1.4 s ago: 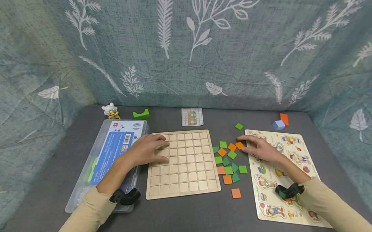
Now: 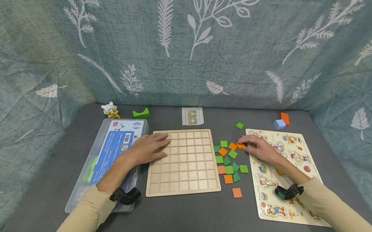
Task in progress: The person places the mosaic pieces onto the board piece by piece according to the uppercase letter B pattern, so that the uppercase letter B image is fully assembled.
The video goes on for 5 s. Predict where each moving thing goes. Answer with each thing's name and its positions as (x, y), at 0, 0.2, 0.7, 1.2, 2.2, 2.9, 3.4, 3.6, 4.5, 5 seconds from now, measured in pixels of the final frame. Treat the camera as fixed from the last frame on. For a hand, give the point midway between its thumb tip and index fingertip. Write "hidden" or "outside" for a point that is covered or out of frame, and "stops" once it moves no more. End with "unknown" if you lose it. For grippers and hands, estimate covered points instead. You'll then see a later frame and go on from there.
orange square tile: (241, 146) (241, 146) (216, 137) (178, 142) (174, 143) stops
right hand: (230, 144) (230, 144) (207, 138) (171, 143) (167, 144) (207, 125) (230, 122) (230, 124) stops

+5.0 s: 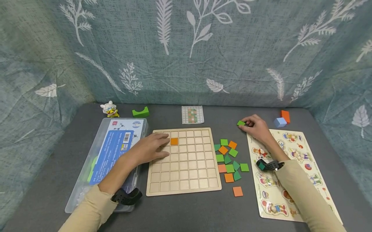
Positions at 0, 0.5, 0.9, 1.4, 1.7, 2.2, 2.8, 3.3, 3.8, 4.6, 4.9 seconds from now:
light green square tile: (241, 123) (208, 129) (183, 140) stops
dark green quarter-circle tile: (228, 159) (228, 159) (228, 159) (228, 159) (228, 159) (228, 159) (228, 159) (226, 161) (226, 161) (227, 152) (206, 152)
right hand: (232, 123) (201, 131) (175, 141) (175, 141) (176, 139) (212, 146) (218, 158) (218, 160) (218, 161) (216, 153) (198, 153)

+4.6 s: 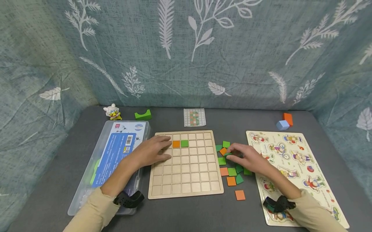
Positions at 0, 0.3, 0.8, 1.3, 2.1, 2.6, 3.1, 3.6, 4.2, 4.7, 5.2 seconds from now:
dark green quarter-circle tile: (229, 155) (208, 155) (192, 142) stops
light green square tile: hidden hidden hidden hidden hidden hidden (235, 155) (235, 155) (235, 155) (213, 157) (181, 151)
right hand: (217, 156) (200, 155) (185, 143) (183, 143) (193, 139) (218, 146) (225, 155) (226, 157) (227, 159) (204, 158) (174, 154)

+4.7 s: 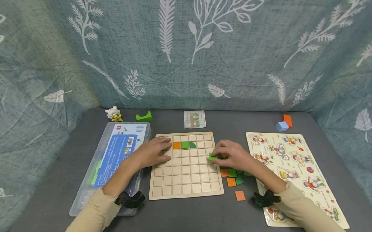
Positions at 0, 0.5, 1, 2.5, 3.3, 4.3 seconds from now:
light green square tile: (213, 158) (182, 152) (177, 153) stops
orange square tile: (234, 148) (234, 148) (234, 148) (235, 149) (235, 149) (202, 154)
right hand: (204, 159) (174, 155) (170, 155) (224, 147) (225, 149) (192, 155)

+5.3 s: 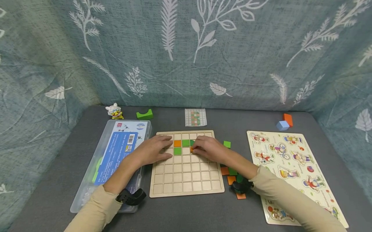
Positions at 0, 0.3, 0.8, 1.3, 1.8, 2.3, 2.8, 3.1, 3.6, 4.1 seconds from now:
orange square tile: (225, 152) (225, 152) (225, 152) (225, 152) (224, 152) (227, 153) (228, 156) (230, 154) (186, 160) (176, 159)
right hand: (185, 151) (186, 153) (214, 142) (221, 148) (219, 153) (221, 155) (222, 158) (224, 157) (182, 161) (170, 161)

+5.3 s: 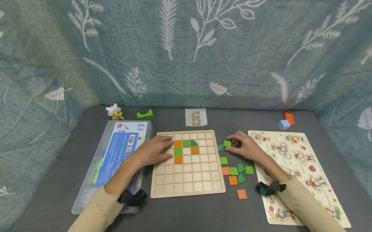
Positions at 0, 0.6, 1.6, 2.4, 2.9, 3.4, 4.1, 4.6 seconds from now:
light green square tile: (227, 143) (228, 144) (185, 159) stops
dark green quarter-circle tile: (220, 147) (220, 147) (220, 147) (220, 147) (220, 147) (221, 147) (195, 157) (193, 158)
right hand: (218, 144) (218, 145) (178, 161) (200, 149) (211, 146) (211, 148) (186, 159) (185, 158)

